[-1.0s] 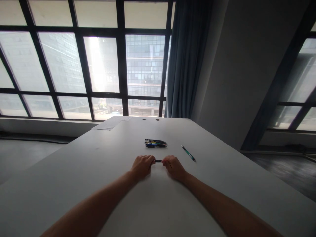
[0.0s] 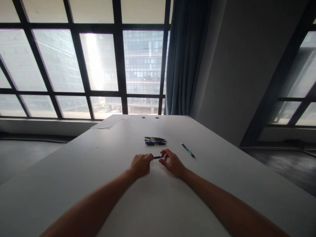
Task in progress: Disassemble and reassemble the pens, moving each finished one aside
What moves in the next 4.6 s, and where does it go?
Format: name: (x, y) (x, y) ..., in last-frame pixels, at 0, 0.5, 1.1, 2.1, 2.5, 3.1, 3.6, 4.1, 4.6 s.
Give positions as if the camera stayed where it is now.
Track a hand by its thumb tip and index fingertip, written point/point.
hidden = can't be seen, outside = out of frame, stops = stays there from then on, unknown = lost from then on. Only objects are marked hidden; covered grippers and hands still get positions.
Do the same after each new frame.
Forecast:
left hand: (149, 160)/(152, 160) (149, 160)/(152, 160) (149, 160)/(152, 160) (157, 161)/(152, 163) stops
right hand: (160, 158)/(161, 157) (162, 158)/(161, 158) (165, 156)/(162, 156) (162, 157)/(161, 158) (165, 155)/(162, 153) (163, 154)/(161, 153) (164, 155)/(162, 154) (167, 153)/(166, 153) (169, 155)/(167, 155)

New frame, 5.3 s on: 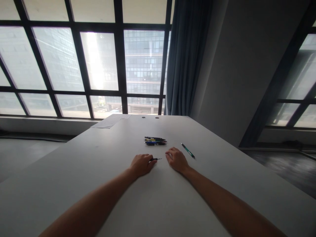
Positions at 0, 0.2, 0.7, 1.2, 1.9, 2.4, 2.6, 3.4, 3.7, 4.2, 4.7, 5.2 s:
black pen barrel: (148, 159) (149, 159) (149, 159) (149, 160) (149, 159) (147, 159) (146, 159) (140, 161) stops
left hand: (156, 160)/(152, 162) (156, 160)/(152, 162) (156, 160)/(152, 162) (156, 161)/(152, 162) (156, 161)/(152, 162) (154, 160)/(160, 156) (154, 161)/(161, 158) (153, 161)/(153, 163) (154, 161)/(153, 163) (153, 161)/(153, 162) (154, 162)/(156, 161) (156, 163)/(157, 163)
right hand: (167, 155)/(166, 154) (167, 155)/(166, 156) (167, 155)/(167, 155) (167, 155)/(167, 155) (162, 159)/(161, 161) (161, 159)/(160, 161) (161, 159)/(160, 162) (163, 159)/(162, 160) (162, 159)/(160, 161) (163, 159)/(161, 159) (161, 161)/(158, 160) (160, 161)/(157, 161)

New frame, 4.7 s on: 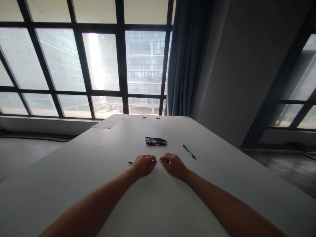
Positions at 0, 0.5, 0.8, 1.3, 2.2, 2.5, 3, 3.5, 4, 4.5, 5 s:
right hand: (162, 161)/(159, 161) (161, 162)/(158, 162) (162, 162)/(159, 163) (172, 150)/(172, 150) (166, 158)/(164, 159) (164, 159)/(163, 159) (160, 164)/(158, 162) (158, 169)/(154, 158) (159, 166)/(156, 158) (158, 167)/(157, 156) (156, 156)/(159, 146)

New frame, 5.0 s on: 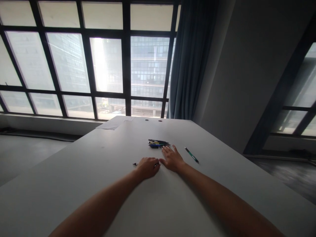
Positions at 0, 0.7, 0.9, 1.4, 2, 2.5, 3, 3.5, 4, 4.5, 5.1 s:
thin ink refill: hidden hidden hidden hidden (162, 164) (167, 151) (163, 159) (158, 165) (157, 163) (155, 161) (155, 161)
left hand: (159, 165)/(157, 166) (160, 165)/(158, 166) (159, 164)/(158, 165) (158, 164)/(158, 164) (160, 165)/(159, 166) (155, 161)/(157, 159) (155, 162)/(157, 155) (154, 163)/(157, 163) (153, 162)/(156, 160) (141, 157)/(144, 150) (144, 153)/(142, 156)
right hand: (159, 158)/(161, 149) (161, 160)/(159, 155) (162, 168)/(158, 161) (166, 162)/(164, 156) (163, 164)/(162, 166) (174, 154)/(173, 155) (165, 161)/(166, 163) (161, 165)/(158, 161) (163, 164)/(161, 161) (177, 151)/(174, 151) (163, 169)/(170, 176)

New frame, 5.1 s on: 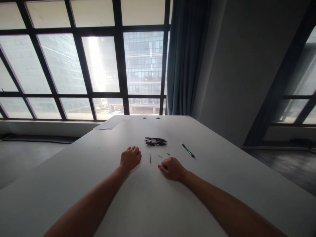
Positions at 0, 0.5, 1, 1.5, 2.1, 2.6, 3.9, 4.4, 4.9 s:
black pen barrel: hidden (138, 152) (133, 157) (139, 161) (138, 159) (139, 159) (142, 158) stops
thin ink refill: (151, 159) (151, 159) (151, 159) (155, 158) (159, 158) (158, 159) (153, 158) stops
left hand: (140, 151)/(139, 154) (139, 154)/(139, 153) (138, 156)/(142, 154) (150, 161)/(149, 161) (147, 158)/(148, 157) (147, 159)/(148, 158) (150, 159)/(152, 158) stops
right hand: (159, 166)/(167, 172) (154, 172)/(150, 169) (154, 175)/(147, 164) (155, 171)/(150, 161) (165, 159)/(163, 160) (164, 158)/(162, 160) (163, 162)/(158, 162) (162, 159)/(158, 157) (163, 160)/(158, 158)

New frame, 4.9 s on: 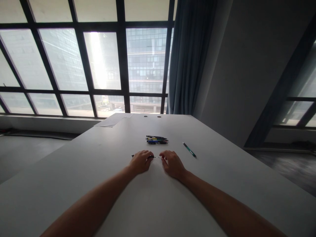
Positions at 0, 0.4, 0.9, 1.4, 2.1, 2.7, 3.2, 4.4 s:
silver pen tip cone: hidden hidden hidden hidden hidden (169, 153) (160, 157) (158, 158)
right hand: (164, 159)/(160, 156) (164, 159)/(160, 157) (164, 159)/(159, 157) (162, 160)/(158, 160) (170, 154)/(169, 150) (170, 153)/(169, 154) (162, 159)/(159, 156) (161, 158)/(160, 159)

